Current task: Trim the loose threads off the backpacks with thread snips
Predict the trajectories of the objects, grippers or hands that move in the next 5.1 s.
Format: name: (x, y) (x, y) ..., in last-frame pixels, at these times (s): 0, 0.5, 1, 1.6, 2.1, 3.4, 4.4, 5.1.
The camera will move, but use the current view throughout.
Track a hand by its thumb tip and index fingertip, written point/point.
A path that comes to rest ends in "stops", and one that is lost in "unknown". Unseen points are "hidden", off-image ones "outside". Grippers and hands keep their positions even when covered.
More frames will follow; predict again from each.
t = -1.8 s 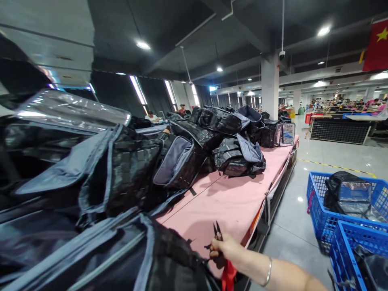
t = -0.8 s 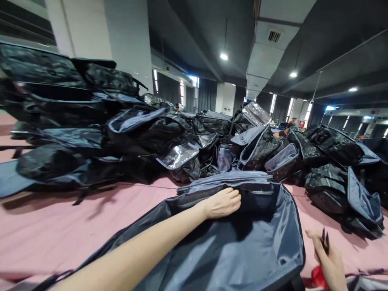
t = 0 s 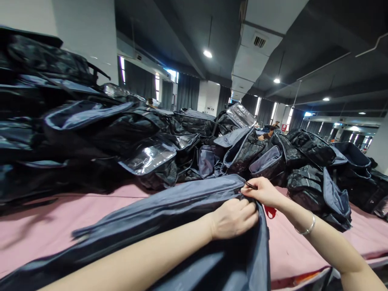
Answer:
black camouflage backpack with gray lining: (182, 247) (170, 267) (177, 262) (159, 264) (152, 287) (170, 267) (183, 260) (181, 256)
thread snips with red ribbon: (252, 187) (246, 183) (246, 180) (246, 177) (255, 181) (219, 181) (226, 195) (227, 225)
left hand: (250, 216)/(250, 215) (219, 223)/(229, 214) (226, 207)/(232, 202) (148, 226)/(163, 224) (65, 284)/(89, 283) (187, 201)/(189, 198) (186, 206)/(190, 204) (160, 230)/(186, 225)
right hand: (242, 190)/(246, 195) (238, 186)/(245, 193) (240, 181)/(245, 189) (239, 179)/(244, 186) (249, 182)/(254, 188) (214, 191)/(217, 192) (226, 197)/(219, 195) (226, 212)/(223, 219)

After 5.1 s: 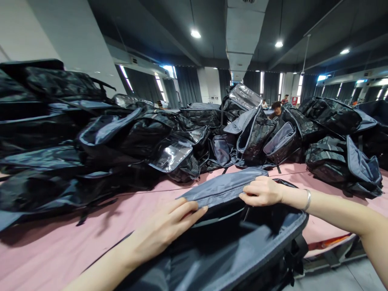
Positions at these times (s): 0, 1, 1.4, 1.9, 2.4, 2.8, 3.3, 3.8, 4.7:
black camouflage backpack with gray lining: (212, 238) (215, 234) (217, 235) (218, 233) (220, 231) (218, 231) (217, 233) (215, 232) (210, 241)
thread snips with red ribbon: (249, 207) (248, 195) (246, 199) (252, 194) (252, 194) (249, 196) (240, 201) (245, 192) (228, 203)
left hand: (188, 220)/(210, 212) (217, 206)/(231, 199) (216, 209)/(232, 202) (222, 205)/(232, 200) (235, 191)/(233, 196) (227, 190)/(228, 194) (228, 193)/(229, 197) (207, 199)/(208, 193) (208, 193)/(205, 201)
right hand: (246, 196)/(244, 202) (249, 200)/(249, 198) (246, 205)/(247, 202) (252, 200)/(253, 200) (252, 200)/(254, 200) (250, 201)/(251, 203) (243, 203)/(246, 207) (245, 197)/(247, 203) (226, 211)/(227, 208)

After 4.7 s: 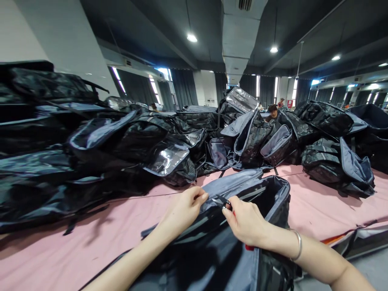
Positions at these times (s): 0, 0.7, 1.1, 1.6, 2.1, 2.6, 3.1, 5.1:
thread snips with red ribbon: (227, 205) (226, 205) (230, 204) (230, 202) (226, 197) (218, 202) (217, 201) hidden
left hand: (207, 195)/(204, 203) (207, 195)/(204, 204) (207, 194)/(201, 205) (210, 195)/(210, 198) (212, 193)/(211, 199) (203, 194)/(202, 196) (206, 194)/(205, 195) unknown
right hand: (225, 213)/(226, 210) (225, 212)/(227, 210) (228, 209)/(228, 209) (227, 204)/(227, 212) (226, 202)/(226, 203) (218, 208)/(221, 206) (217, 206)/(222, 205) unknown

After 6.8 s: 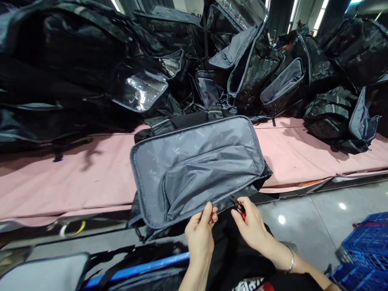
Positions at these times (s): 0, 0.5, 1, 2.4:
black camouflage backpack with gray lining: (199, 174) (199, 173) (198, 173) (190, 177)
thread snips with red ribbon: (239, 208) (235, 209) (235, 203) (262, 173)
left hand: (213, 205)/(212, 209) (213, 205)/(212, 209) (213, 205)/(212, 209) (192, 211)/(193, 213)
right hand: (236, 211)/(236, 206) (232, 211)/(229, 207) (234, 209)/(232, 202) (254, 172)/(257, 175)

